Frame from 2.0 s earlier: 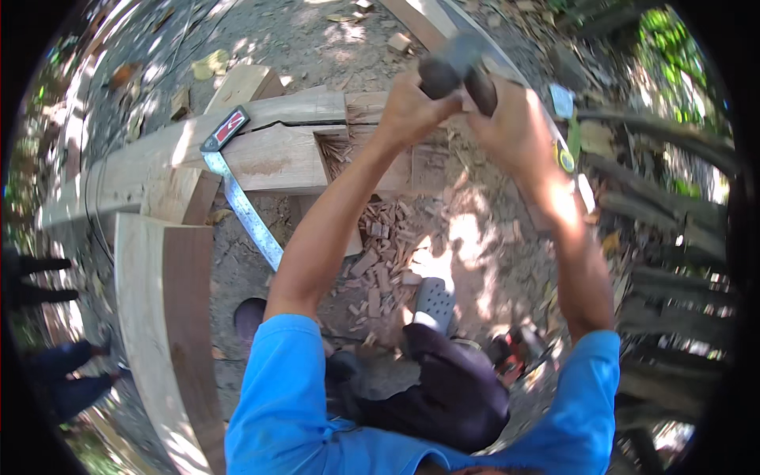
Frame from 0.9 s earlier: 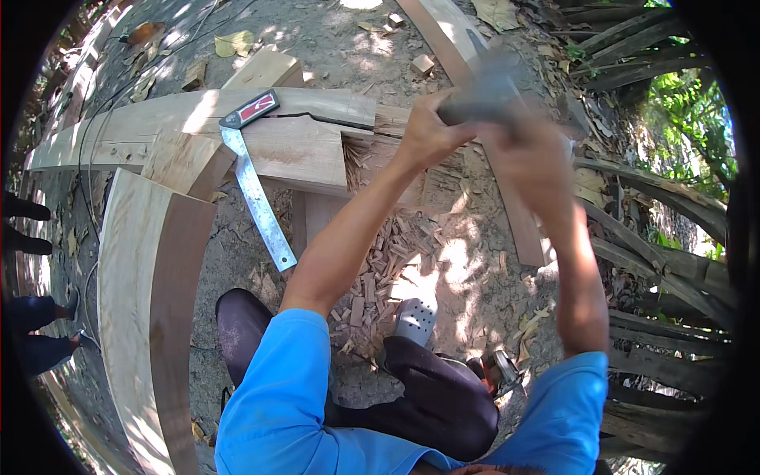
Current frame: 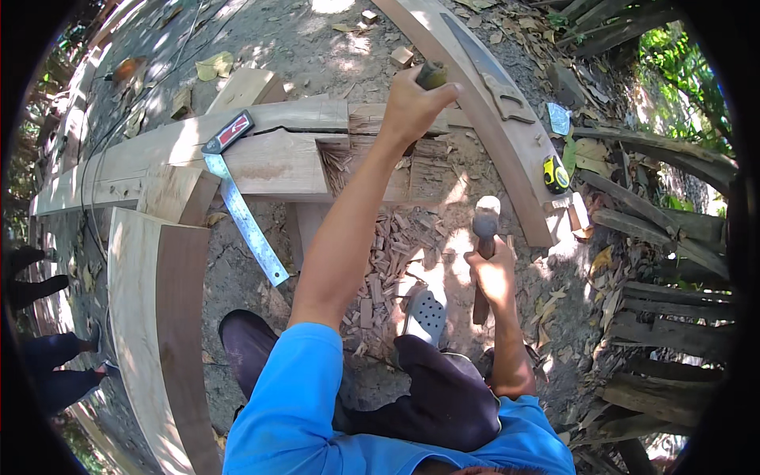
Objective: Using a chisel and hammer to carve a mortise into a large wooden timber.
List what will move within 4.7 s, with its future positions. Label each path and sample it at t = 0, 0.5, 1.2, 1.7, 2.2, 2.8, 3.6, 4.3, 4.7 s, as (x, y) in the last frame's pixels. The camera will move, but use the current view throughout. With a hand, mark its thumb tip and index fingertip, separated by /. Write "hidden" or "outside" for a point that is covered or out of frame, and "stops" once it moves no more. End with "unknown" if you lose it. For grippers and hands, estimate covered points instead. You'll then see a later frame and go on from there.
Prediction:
wide wood chisel: (425, 83) (390, 116) (402, 233) (411, 224) (406, 220) (404, 231) (392, 219) (390, 216) (384, 220)
wooden-handled hammer: (484, 253) (480, 298) (476, 325) (451, 289) (440, 346) (448, 333) (440, 306) (427, 321) (431, 308)
left hand: (457, 91)/(443, 98) (417, 103)/(406, 111) (414, 277)/(417, 261) (418, 261)/(422, 248) (420, 253)/(423, 241) (416, 260)/(417, 251) (402, 254)/(403, 245) (407, 248)/(407, 234) (394, 251)/(395, 239)
right hand: (468, 256)/(476, 255) (468, 296)/(470, 296) (456, 331)/(460, 310) (433, 315)/(438, 308) (425, 342)/(431, 341) (436, 341)/(431, 326) (436, 310)/(435, 297) (421, 318)/(427, 309) (421, 314)/(421, 300)

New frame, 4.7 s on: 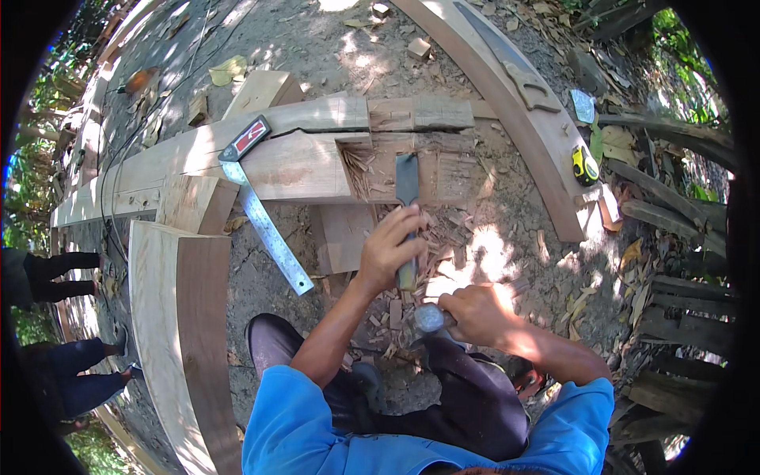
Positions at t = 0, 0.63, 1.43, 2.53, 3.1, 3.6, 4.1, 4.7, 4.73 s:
wide wood chisel: (407, 221) (404, 219) (392, 216) (394, 260) (404, 343) (387, 339) (397, 345) (348, 226) (342, 180)
wooden-handled hammer: (458, 311) (448, 336) (439, 275) (478, 292) hidden hidden (476, 287) (483, 277) (482, 277)
left hand: (420, 252)/(420, 240) (423, 247)/(423, 233) (410, 245)/(409, 234) (424, 293)/(420, 283) (424, 350)/(416, 341) (409, 352)/(402, 341) (403, 356)/(406, 339) (416, 240)/(367, 174) (406, 192)/(356, 139)
right hand: (449, 317)/(448, 303) (443, 316)/(444, 308) (426, 290)/(430, 273) (470, 299)/(477, 292) (390, 164)/(389, 138) (384, 225)/(403, 201) (392, 207)/(410, 176) (481, 287)/(494, 280) (477, 285)/(489, 277)

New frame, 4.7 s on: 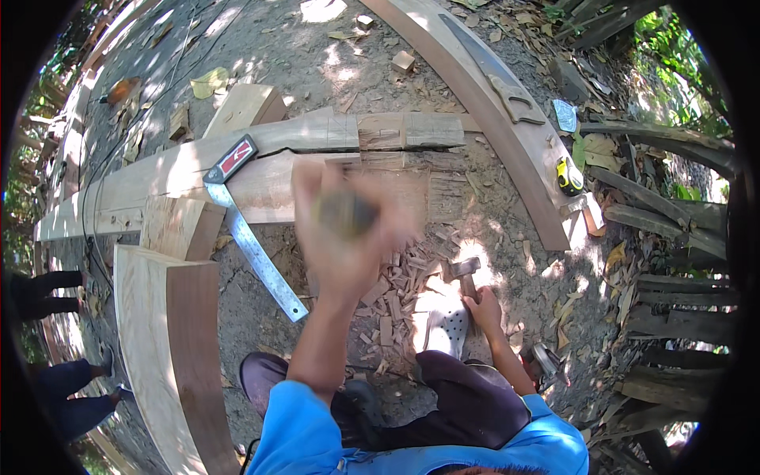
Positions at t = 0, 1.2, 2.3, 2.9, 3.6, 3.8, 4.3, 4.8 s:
wide wood chisel: (347, 211) (475, 155) (400, 238) (408, 239) (407, 235) (401, 231) (407, 223) (401, 224)
wooden-handled hammer: (471, 291) (671, 202) (481, 327) (472, 351) (468, 358) (454, 334) (470, 341) (452, 299)
left hand: (412, 224)/(358, 169) (519, 135)/(497, 124) (425, 266)/(417, 260) (428, 260)/(423, 253) (429, 255)/(424, 247) (423, 245)/(418, 239) (430, 238)/(423, 233) (426, 237)/(419, 229)
right hand: (467, 299)/(478, 291) (670, 190)/(675, 171) (464, 336)/(467, 324) (448, 343)/(452, 335) (449, 367)/(455, 361) (445, 341)/(450, 329) (442, 369)/(453, 365) (439, 304)/(440, 293)

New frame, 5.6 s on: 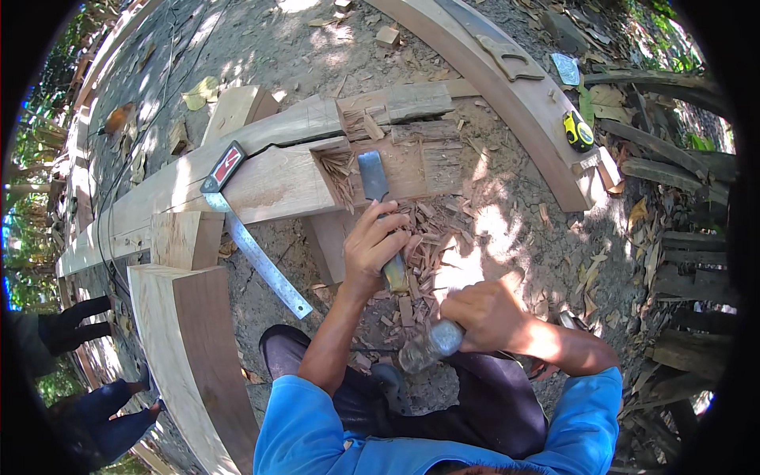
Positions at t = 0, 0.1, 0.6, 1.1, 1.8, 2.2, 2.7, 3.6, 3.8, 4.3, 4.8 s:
wide wood chisel: (384, 220) (382, 219) (383, 208) (378, 211) (366, 203) (401, 215) (405, 214) (375, 293) (391, 310) (369, 303) (252, 177)
wooden-handled hammer: (463, 321) (460, 340) (453, 373) (444, 283) (453, 292) (466, 312) (469, 349) (501, 278) (508, 281) (573, 331) (631, 186)
left hand: (418, 241)/(406, 236) (414, 239)/(404, 234) (410, 228)/(406, 220) (407, 220)/(398, 215) (403, 212)/(390, 209) (427, 238)/(422, 229) (434, 231)/(427, 228) (418, 298)/(399, 300) (429, 310)/(407, 302) (427, 283)/(391, 281) (242, 163)/(257, 190)
right hand: (449, 329)/(454, 318) (444, 344)/(455, 337) (436, 379)/(445, 372) (428, 312)/(442, 302) (436, 298)/(440, 291) (450, 321)/(455, 312) (448, 350)/(452, 340) (490, 292)/(493, 284) (498, 281)/(503, 280) (559, 334)/(566, 328) (603, 198)/(610, 198)

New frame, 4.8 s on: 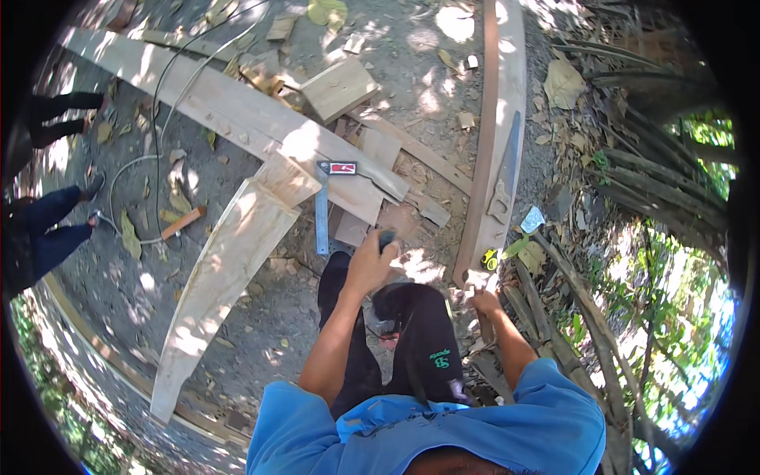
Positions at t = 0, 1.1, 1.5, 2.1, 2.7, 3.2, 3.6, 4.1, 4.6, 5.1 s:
wide wood chisel: (385, 240) (449, 163) (448, 172) (448, 171) (448, 171) (448, 170) (447, 173) (447, 172) (447, 178) (428, 190)
wooden-handled hammer: (480, 306) (516, 205) (505, 208) (507, 205) (509, 198) (544, 135) (529, 137) (489, 173) (488, 180) (485, 195)
left hand: (390, 244)/(378, 236) (470, 153)/(458, 147) (466, 163)/(458, 155) (465, 161)/(457, 154) (465, 162)/(457, 154) (465, 161)/(457, 154) (465, 168)/(457, 158) (465, 166)/(459, 158) (465, 174)/(459, 164) (441, 186)/(433, 176)
right hand: (465, 299)/(469, 301) (510, 205)/(511, 207) (499, 210)/(500, 212) (501, 208)/(503, 209) (502, 198)/(503, 198) (531, 130)/(533, 129) (518, 137)/(520, 136) (483, 176)/(484, 174) (482, 183)/(482, 182) (478, 193)/(475, 190)

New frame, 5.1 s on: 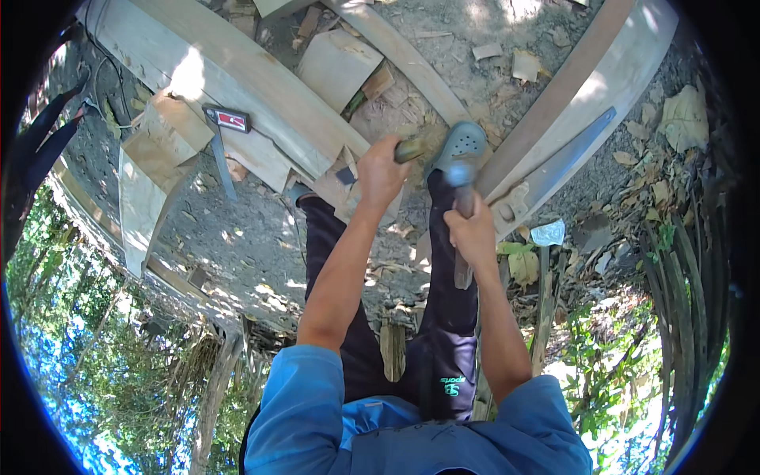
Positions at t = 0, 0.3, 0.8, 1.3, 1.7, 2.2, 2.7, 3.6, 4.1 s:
wide wood chisel: (380, 160) (425, 143) (418, 142) (418, 145) (413, 144) (418, 163) (417, 161) (413, 144) (411, 146)
wooden-handled hammer: (463, 214) (528, 217) (524, 224) (534, 226) (521, 204) (535, 201) (526, 211) (530, 218) hidden
left hand: (408, 159)/(400, 140) (465, 148)/(460, 129) (458, 150)/(452, 130) (456, 150)/(450, 129) (446, 149)/(442, 130) (449, 167)/(447, 151) (453, 163)/(446, 143) (443, 148)/(440, 129) (444, 150)/(439, 132)
right hand: (452, 207)/(456, 195) (512, 209)/(518, 208) (506, 222)/(513, 219) (514, 218)/(521, 215) (499, 192)/(502, 188) (514, 192)/(522, 191) (508, 198)/(515, 200) (509, 206)/(515, 211) unknown

